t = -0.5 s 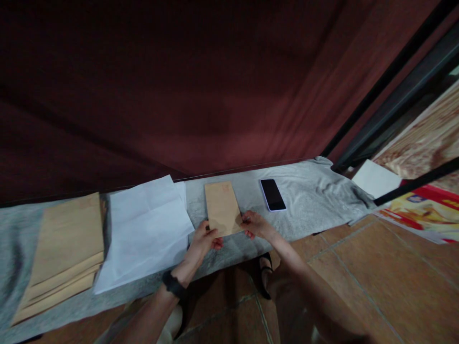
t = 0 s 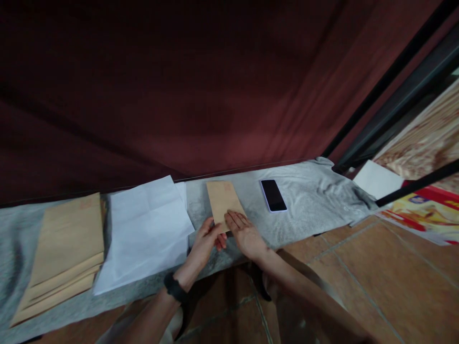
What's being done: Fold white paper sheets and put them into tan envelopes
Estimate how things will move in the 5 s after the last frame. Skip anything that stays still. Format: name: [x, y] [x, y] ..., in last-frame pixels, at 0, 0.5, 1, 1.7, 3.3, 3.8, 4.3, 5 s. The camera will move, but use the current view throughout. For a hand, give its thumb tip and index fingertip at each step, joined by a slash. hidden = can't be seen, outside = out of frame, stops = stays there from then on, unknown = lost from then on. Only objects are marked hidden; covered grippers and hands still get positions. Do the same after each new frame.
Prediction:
tan envelope: [226, 205] [224, 204] [222, 210] [223, 208] [248, 196] stops
white paper sheet: [149, 227] [149, 227] [149, 227] [149, 227] [149, 227] [147, 225] [153, 225] [158, 222]
left hand: [225, 224]/[222, 222] [213, 215]/[209, 213] [212, 215]/[208, 212] [236, 236]/[238, 219] [210, 239]/[216, 227] [182, 250]/[174, 227] [181, 248]/[183, 231] [191, 236]/[194, 224]
right hand: [233, 233]/[223, 217] [245, 210]/[241, 209] [244, 217]/[246, 217] [241, 220]/[243, 220] unknown

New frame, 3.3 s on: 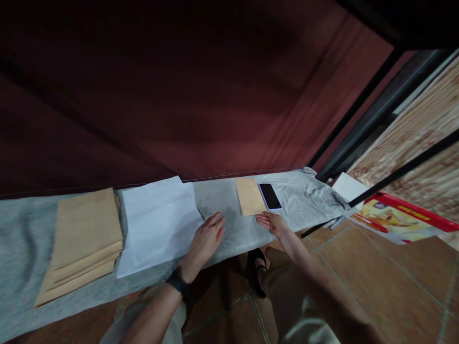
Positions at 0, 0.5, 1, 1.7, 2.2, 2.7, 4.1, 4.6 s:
white paper sheet: [161, 219] [161, 218] [168, 217] [175, 214] [227, 185] [225, 198] [220, 217] [215, 216]
left hand: [221, 228]/[225, 219] [194, 241]/[185, 221] [193, 239]/[193, 225] [203, 227]/[205, 218] [198, 216]/[203, 209] [193, 217]/[198, 209] [198, 211]/[197, 205] [196, 212]/[199, 202]

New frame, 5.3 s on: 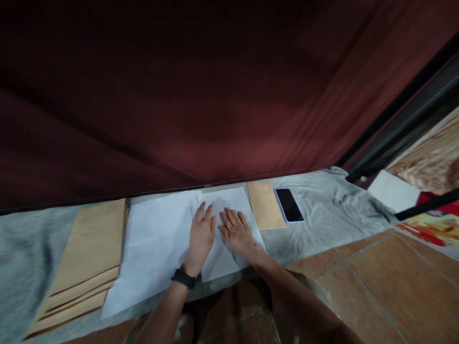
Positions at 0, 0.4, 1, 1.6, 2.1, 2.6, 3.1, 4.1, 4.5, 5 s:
left hand: [215, 219]/[215, 207] [228, 225]/[222, 211] [234, 215]/[231, 204] [225, 238]/[224, 223] [230, 277]/[234, 249] [219, 268]/[229, 253] [216, 265]/[220, 254] [207, 240]/[206, 243] [205, 238]/[202, 240] [203, 236]/[201, 228]
right hand: [222, 229]/[221, 215] [230, 225]/[228, 211] [234, 225]/[235, 211] [233, 225]/[235, 211] [237, 239]/[232, 226] [255, 240]/[242, 232] [258, 242]/[250, 241] [256, 232]/[254, 237] [256, 230]/[254, 230] [257, 232]/[256, 227]

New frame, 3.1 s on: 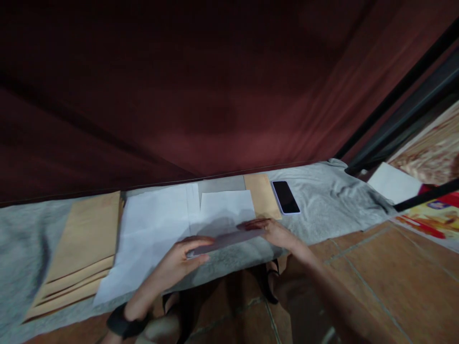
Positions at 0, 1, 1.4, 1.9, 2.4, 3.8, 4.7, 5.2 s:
left hand: [209, 255]/[214, 245] [201, 231]/[200, 234] [199, 230]/[197, 232] [199, 228]/[196, 221] [200, 229]/[195, 219] [227, 218]/[220, 205] [215, 220]/[206, 207] [221, 223]/[217, 208]
right hand: [252, 233]/[245, 232] [251, 224]/[249, 229] [251, 222]/[250, 223] [252, 224]/[252, 220] [240, 220]/[236, 211] [229, 224]/[228, 210] [238, 222]/[241, 209] [230, 220]/[234, 206]

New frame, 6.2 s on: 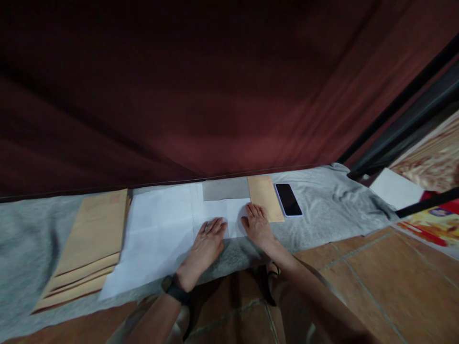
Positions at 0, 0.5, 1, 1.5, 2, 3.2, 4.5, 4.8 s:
white paper sheet: [228, 219] [228, 215] [209, 196] [212, 211] [225, 219] stops
left hand: [217, 241]/[227, 226] [219, 230]/[230, 219] [199, 206]/[199, 205] [215, 220]/[211, 214] [244, 239]/[246, 249] [216, 220]/[210, 206] [219, 226]/[213, 211] [220, 227]/[215, 212]
right hand: [244, 219]/[246, 207] [247, 213]/[245, 204] [252, 202]/[249, 197] [249, 201]/[241, 202] [248, 208]/[246, 196] [231, 222]/[234, 207] [243, 227]/[245, 211] [255, 241]/[248, 223]

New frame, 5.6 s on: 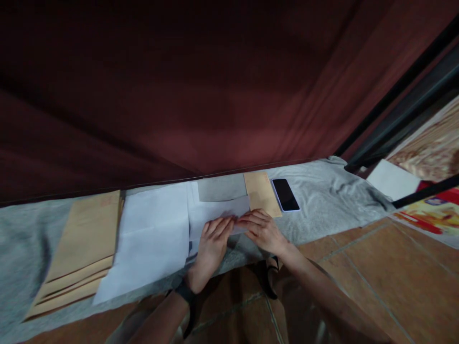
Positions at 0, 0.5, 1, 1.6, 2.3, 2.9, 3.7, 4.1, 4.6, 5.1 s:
white paper sheet: [219, 216] [227, 208] [225, 214] stops
left hand: [225, 233]/[235, 221] [214, 232]/[230, 221] [219, 239]/[226, 236] [212, 226]/[212, 233] [208, 216]/[207, 220] [207, 212]/[205, 213] stops
right hand: [245, 228]/[234, 224] [246, 228]/[237, 227] [249, 231]/[243, 232] [243, 217]/[246, 223] [239, 209]/[242, 204] [237, 204]/[240, 201] [219, 215]/[219, 204] [219, 216]/[220, 203] [227, 213]/[230, 199] [239, 208]/[241, 196]

